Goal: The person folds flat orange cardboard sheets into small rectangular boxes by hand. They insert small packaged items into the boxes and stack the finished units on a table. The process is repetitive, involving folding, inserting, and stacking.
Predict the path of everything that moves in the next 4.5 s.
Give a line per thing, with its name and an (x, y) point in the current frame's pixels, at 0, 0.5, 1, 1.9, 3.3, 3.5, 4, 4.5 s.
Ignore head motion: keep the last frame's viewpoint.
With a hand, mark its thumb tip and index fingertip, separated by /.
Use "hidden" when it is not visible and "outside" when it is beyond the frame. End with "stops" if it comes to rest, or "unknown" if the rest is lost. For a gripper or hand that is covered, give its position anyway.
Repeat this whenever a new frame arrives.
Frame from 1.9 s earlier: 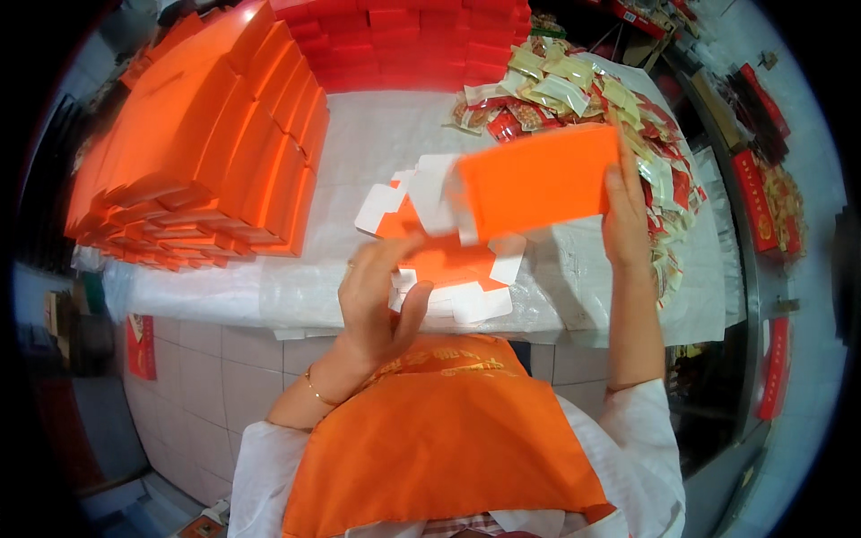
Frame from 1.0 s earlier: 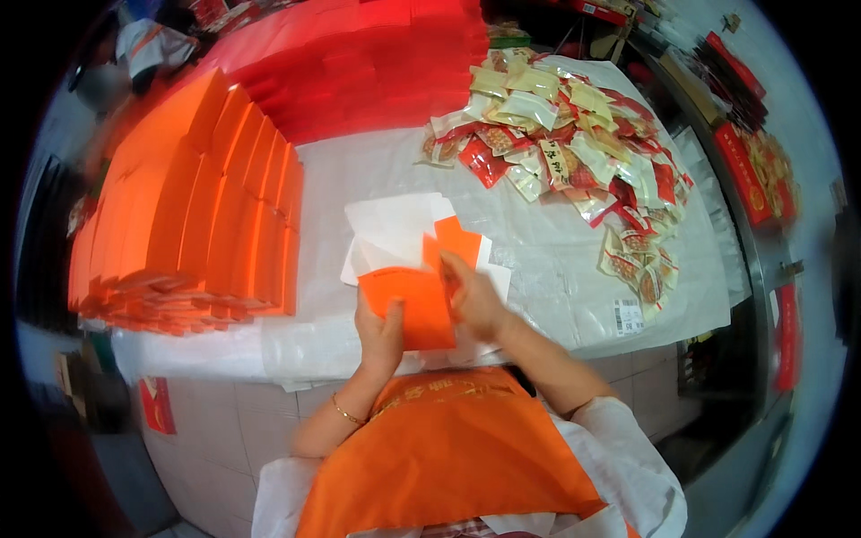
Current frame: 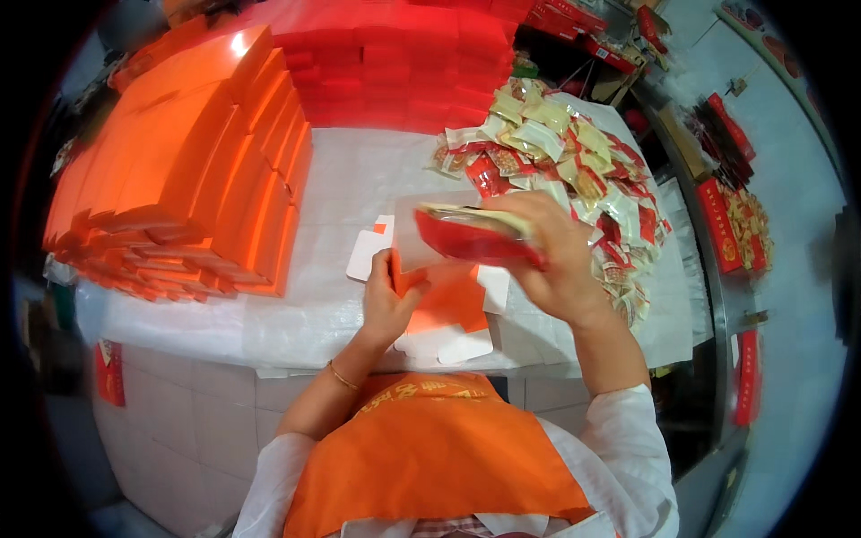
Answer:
orange cardboard box: (433, 280) (428, 284) (434, 276) (444, 276) (378, 179) (342, 166) (329, 164) (329, 164)
orange cardboard box: (451, 309) (451, 309) (451, 309) (451, 309) (451, 309) (451, 309) (420, 269) (432, 287)
red and cream snack packets: (478, 235) (428, 270) (435, 267) hidden hidden hidden hidden hidden
left hand: (424, 283)/(402, 255) (420, 274)/(391, 227) (400, 256)/(411, 241) (412, 275)/(429, 240) (353, 266)/(313, 234) (335, 288)/(309, 258) (390, 267)/(376, 244) (414, 257)/(402, 237)
right hand: (500, 242)/(492, 207) (457, 247)/(455, 214) (469, 246)/(443, 232) (459, 276)/(448, 233) (393, 183)/(404, 190) (351, 162)/(364, 168) (439, 208)/(440, 191) (469, 271)/(475, 259)

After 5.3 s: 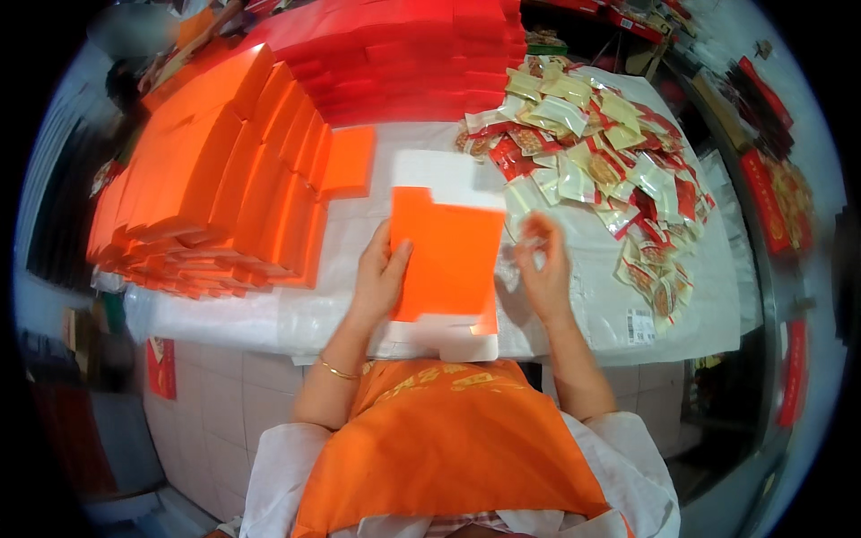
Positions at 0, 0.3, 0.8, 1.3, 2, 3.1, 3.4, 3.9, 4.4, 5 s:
orange cardboard box: (445, 258) (432, 325) (428, 341) (449, 347) (439, 268) (456, 307) (460, 315) (469, 318) (477, 332) (484, 332)
left hand: (414, 242)/(411, 213) (420, 286)/(434, 264) (426, 295)/(443, 276) (433, 382)/(429, 303) (438, 286)/(421, 254) (432, 281)/(429, 252) (417, 266)/(427, 273) (430, 268)/(438, 260) (453, 298)/(462, 274) (463, 297)/(480, 273)
right hand: (517, 248)/(530, 218) (501, 283)/(460, 238) (486, 282)/(445, 266) (474, 322)/(458, 304) (469, 263)/(492, 207) (485, 248)/(475, 234) (487, 255)/(482, 256) (497, 249)/(487, 247) (492, 300)/(482, 274) (509, 280)/(497, 266)

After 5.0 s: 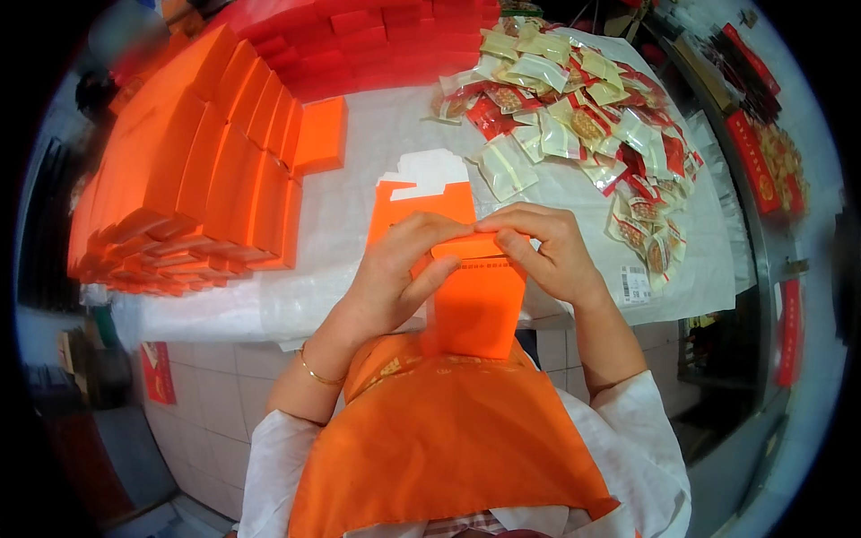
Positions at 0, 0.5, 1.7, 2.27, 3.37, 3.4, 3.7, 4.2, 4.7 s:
orange cardboard box: (476, 296) (477, 295) (480, 306) (491, 298) (427, 238) (421, 239) (419, 247) (450, 232) (442, 230)
pale cream snack packet: (506, 167) (506, 167) (506, 167) (506, 167) (506, 167) (506, 167) (493, 155) (512, 143) (406, 203)
left hand: (452, 260)/(468, 232) (455, 263)/(473, 225) (450, 275)/(474, 230) (459, 276)/(459, 225) (426, 257)/(403, 232) (420, 252)/(397, 230) (418, 267)/(398, 240) (449, 254)/(411, 223) (450, 251)/(417, 217)
right hand: (499, 238)/(486, 225) (505, 240)/(487, 222) (511, 265)/(483, 246) (529, 274)/(505, 240) (456, 212)/(460, 187) (459, 204)/(462, 182) (485, 171)/(506, 144) (526, 153)/(530, 103) (440, 213)/(419, 200)

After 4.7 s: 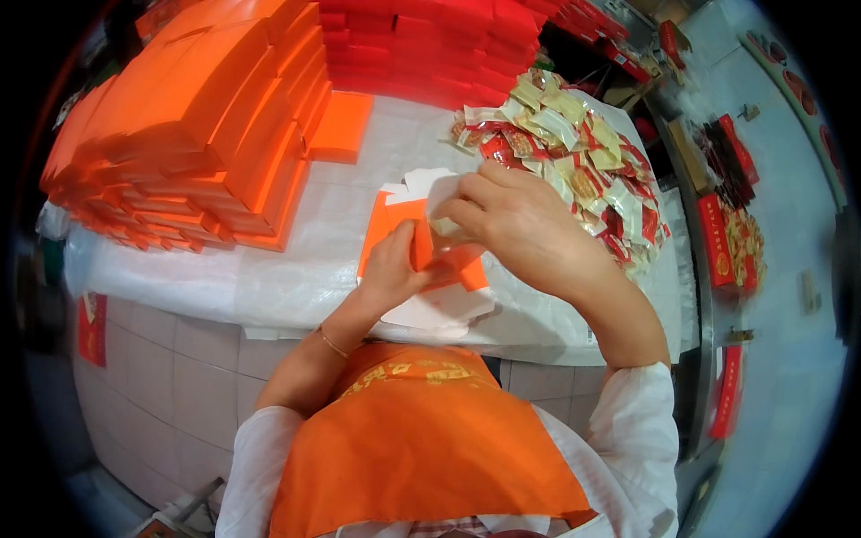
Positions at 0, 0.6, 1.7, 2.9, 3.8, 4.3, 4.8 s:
pale cream snack packet: (448, 215) (444, 244) hidden hidden hidden hidden hidden
left hand: (450, 270)/(425, 231) (450, 257)/(420, 204) (434, 241)/(434, 219) (432, 247)/(444, 220) (429, 247)/(443, 225) (421, 256)/(445, 232) (420, 257)/(439, 231)
right hand: (473, 232)/(458, 215) (504, 208)/(498, 181) (465, 214)/(456, 212) (460, 239)/(454, 206) (463, 235)/(450, 211) (469, 239)/(452, 210) (470, 250)/(457, 213)

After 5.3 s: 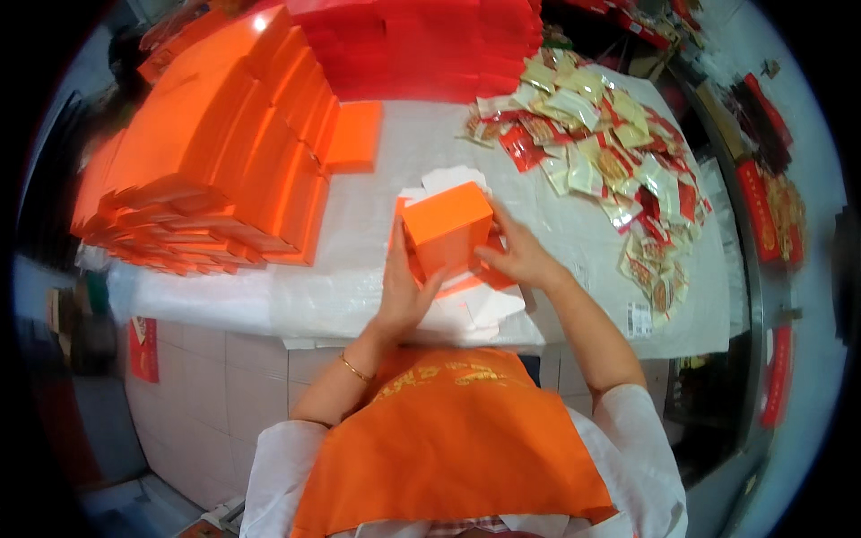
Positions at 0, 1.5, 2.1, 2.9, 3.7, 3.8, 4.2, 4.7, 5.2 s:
orange cardboard box: (448, 231) (431, 224) (423, 224) (426, 225) (425, 229) (426, 227) (427, 229) (423, 230) (423, 235)
left hand: (446, 269)/(406, 217) (422, 241)/(414, 183) (389, 232)/(409, 203) (398, 236)/(412, 206) (406, 255)/(418, 225) (406, 252)/(420, 224) (402, 251)/(413, 218) (401, 250)/(406, 214) (404, 243)/(419, 223)
right hand: (480, 249)/(476, 208) (458, 220)/(451, 177) (451, 212)/(439, 188) (449, 211)/(439, 200) (462, 221)/(440, 208) (462, 217)/(443, 206) (460, 213)/(458, 205) (447, 217)/(447, 210) (455, 234)/(443, 221)

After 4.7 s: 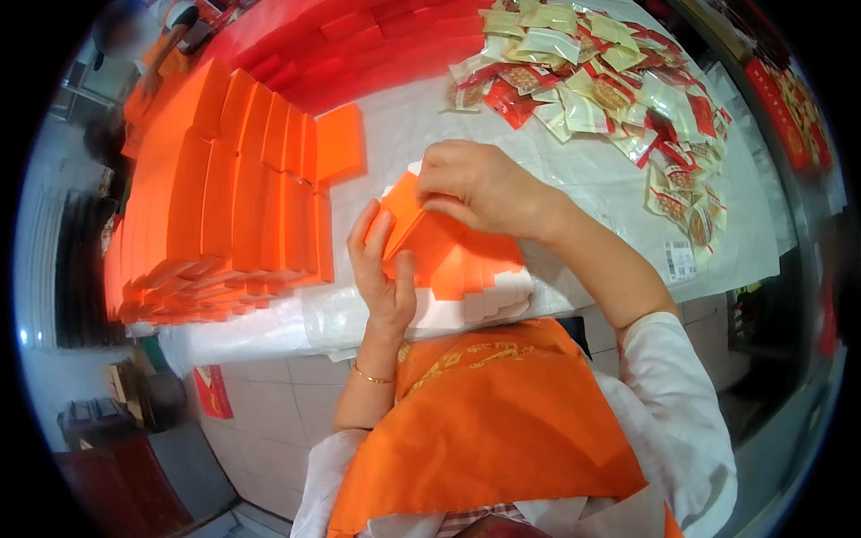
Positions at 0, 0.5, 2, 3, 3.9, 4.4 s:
orange cardboard box: (414, 225) (421, 231) (422, 228) (431, 233) (406, 172) (341, 128)
left hand: (402, 249)/(393, 213) (401, 242)/(408, 219) (406, 223)/(416, 197) (415, 252)/(421, 186) (405, 284)/(354, 255) (395, 316)/(371, 292)
right hand: (435, 205)/(432, 198) (449, 220)/(429, 212) (421, 226)/(403, 197) (427, 215)/(402, 190) (435, 197)/(431, 174) (365, 127)/(377, 120)

